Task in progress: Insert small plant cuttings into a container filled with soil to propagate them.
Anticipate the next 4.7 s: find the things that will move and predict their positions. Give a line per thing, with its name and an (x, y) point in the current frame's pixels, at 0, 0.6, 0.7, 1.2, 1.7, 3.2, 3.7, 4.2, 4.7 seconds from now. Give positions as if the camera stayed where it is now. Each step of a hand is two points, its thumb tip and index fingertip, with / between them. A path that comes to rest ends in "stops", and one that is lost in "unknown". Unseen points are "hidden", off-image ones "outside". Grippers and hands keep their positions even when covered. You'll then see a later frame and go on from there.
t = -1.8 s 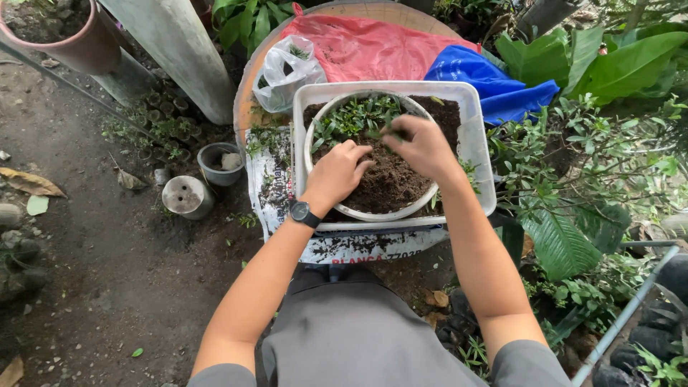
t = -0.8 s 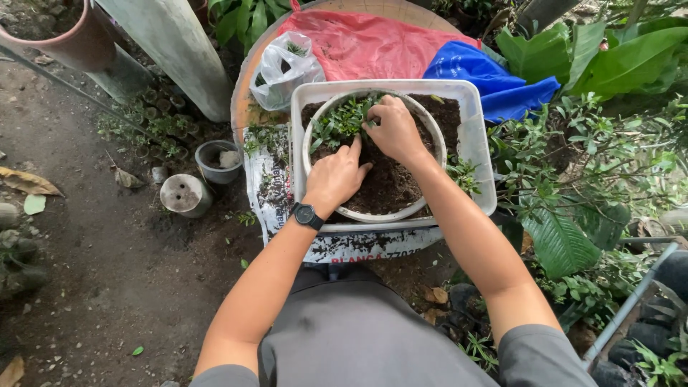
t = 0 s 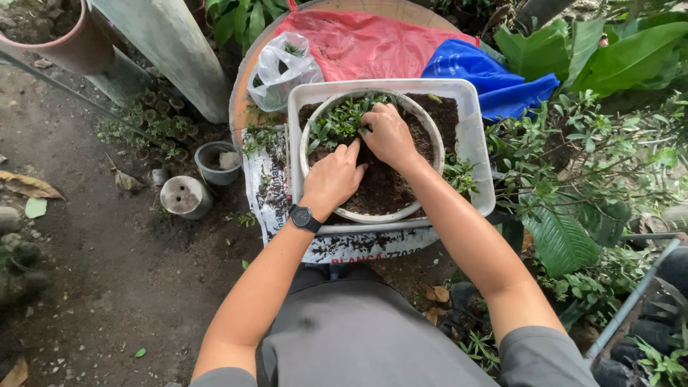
leafy green plant cutting: hidden hidden hidden hidden hidden hidden hidden (457, 117) (368, 150)
left hand: (363, 168)/(354, 142) (357, 162)/(357, 153) (355, 162)/(357, 154) (353, 162)/(358, 153) (352, 162)/(361, 148) (368, 167)/(369, 162) (357, 169)/(366, 162) (362, 163)/(368, 154) (374, 162)/(372, 153)
right hand: (365, 131)/(363, 123) (372, 181)/(361, 174) (378, 171)/(367, 165) (380, 154)/(373, 145) (378, 154)/(378, 147) (392, 177)/(382, 167) (452, 161)/(448, 151) (478, 117)/(476, 112) (384, 149)/(378, 144)

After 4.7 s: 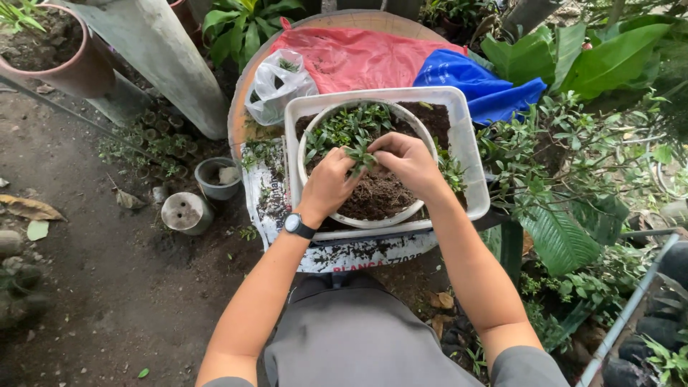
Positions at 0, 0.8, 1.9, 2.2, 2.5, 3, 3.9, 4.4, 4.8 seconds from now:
leafy green plant cutting: (360, 157) (362, 158) (371, 125) (370, 126) (369, 126) (370, 128) hidden hidden hidden
left hand: (366, 168)/(364, 159) (356, 171)/(357, 167) (368, 159)/(362, 139) (362, 161)/(361, 139) (363, 161)/(361, 141) (364, 163)/(364, 140) (359, 193)/(353, 172) (358, 177)/(365, 170) (366, 184)/(363, 178)
right hand: (375, 155)/(369, 150) (368, 169)/(367, 152) (373, 132)/(374, 123) (371, 132)/(370, 123) (372, 131)/(372, 121) (374, 135)/(374, 126) (381, 197)/(375, 186) (412, 152)/(400, 145) (443, 159)/(439, 150)

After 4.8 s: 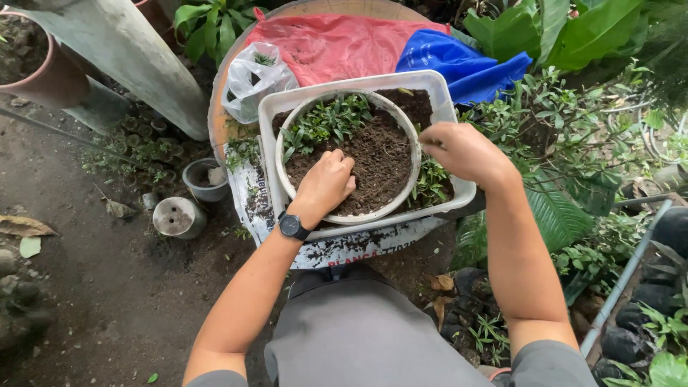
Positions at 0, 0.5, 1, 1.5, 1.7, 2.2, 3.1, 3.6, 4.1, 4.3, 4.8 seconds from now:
tiny green plant cutting: hidden hidden (400, 153) (359, 139) (355, 146) (380, 119) (364, 113) (360, 118) (357, 121) hidden hidden
left hand: (348, 179)/(345, 174) (352, 173)/(346, 172) (372, 174)/(371, 156) (351, 152)/(343, 151) (350, 155)/(344, 152) (353, 158)/(351, 144) (351, 166)/(355, 157) (351, 167)/(355, 156) (350, 167)/(355, 157) (349, 166)/(354, 155) (348, 166)/(343, 151)
right hand: (424, 149)/(420, 140) (435, 193)/(434, 190) (416, 155)/(410, 147) (377, 146)/(377, 136) (356, 157)/(359, 143) (372, 125)/(373, 109) (361, 119)/(360, 108) (358, 123)/(357, 114) (360, 128)/(356, 119) (359, 132)/(356, 110) (364, 152)/(364, 134)

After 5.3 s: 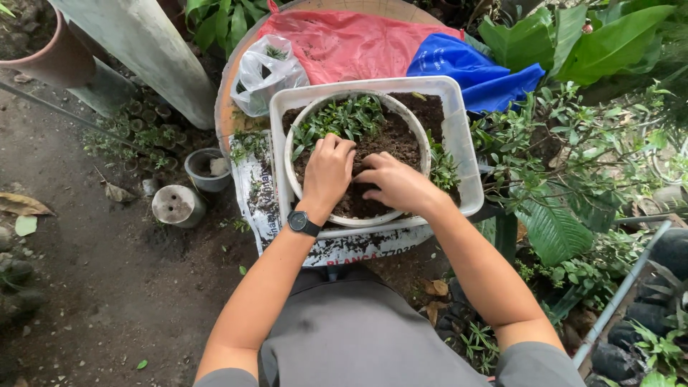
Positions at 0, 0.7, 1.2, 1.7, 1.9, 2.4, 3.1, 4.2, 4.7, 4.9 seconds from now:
left hand: (355, 154)/(353, 147) (341, 198)/(340, 180) (338, 187)/(344, 180) (317, 181)/(330, 172) (311, 181)/(325, 161) (333, 179)/(334, 166) (340, 184)/(345, 176) (314, 183)/(320, 177) (311, 182)/(315, 174) (333, 194)/(326, 176)
right hand: (368, 195)/(359, 178) (407, 148)/(395, 133) (381, 201)/(375, 180) (359, 196)/(360, 190) (354, 164)/(343, 151) (359, 209)/(345, 202) (397, 140)/(397, 133) (423, 171)/(409, 156) (403, 146)/(391, 125) (403, 190)/(405, 179)

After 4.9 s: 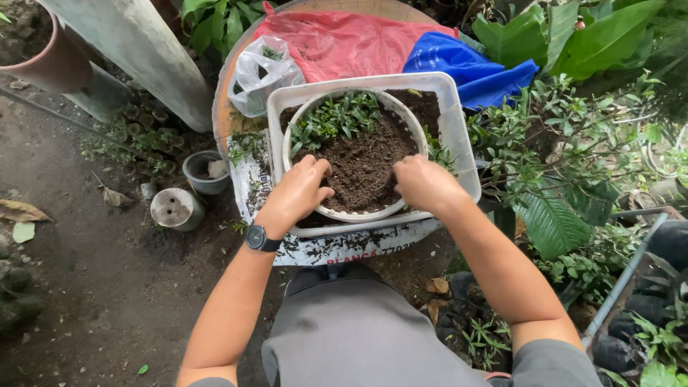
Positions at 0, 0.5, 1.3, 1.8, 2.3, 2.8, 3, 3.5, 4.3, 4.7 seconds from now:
light green rosette cutting: hidden hidden hidden (457, 150) (383, 163) (376, 163) (378, 168) (360, 165) (378, 172) (378, 172)
thin green plant sprig: hidden hidden hidden hidden hidden hidden hidden hidden (413, 130) (401, 116)
left hand: (332, 193)/(324, 175) (334, 188)/(341, 171) (359, 180)/(365, 171) (354, 180)/(354, 173) (365, 172)/(370, 155) (369, 173)/(372, 143) (372, 173)/(374, 149) (354, 160)/(358, 147) (363, 176)/(363, 165) (369, 184)/(377, 160)
right hand: (402, 188)/(403, 177) (373, 181)/(363, 172) (438, 158)/(439, 152) (470, 142)/(470, 136) (392, 163)/(390, 161) (393, 149)/(394, 145) (388, 153)/(384, 147) (367, 162)/(366, 153) (417, 124)/(419, 116) (404, 111)/(405, 105)

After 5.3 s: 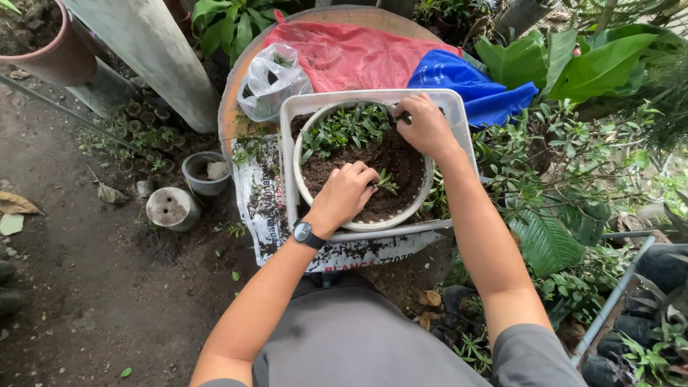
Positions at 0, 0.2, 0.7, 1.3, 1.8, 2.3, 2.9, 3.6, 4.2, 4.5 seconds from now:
light green rosette cutting: (385, 183) (385, 183) (385, 183) (385, 183) (381, 171) (373, 167) (376, 176) (381, 173) (417, 127) (397, 125)
left hand: (374, 191)/(375, 181) (374, 191)/(374, 181) (373, 191)/(373, 181) (373, 192)/(373, 181) (370, 177)/(366, 170) (361, 172)/(360, 161) (369, 175)/(364, 172) (375, 181)/(368, 170) (374, 186)/(373, 178) (373, 186)/(372, 178)
right hand: (402, 123)/(397, 114) (400, 122)/(397, 109) (397, 124)/(393, 109) (394, 129)/(390, 114) (396, 132)/(394, 104) (392, 170)/(381, 156) (379, 172)/(374, 155) (378, 179)/(377, 166) (414, 135)/(418, 127) (398, 131)/(403, 121)

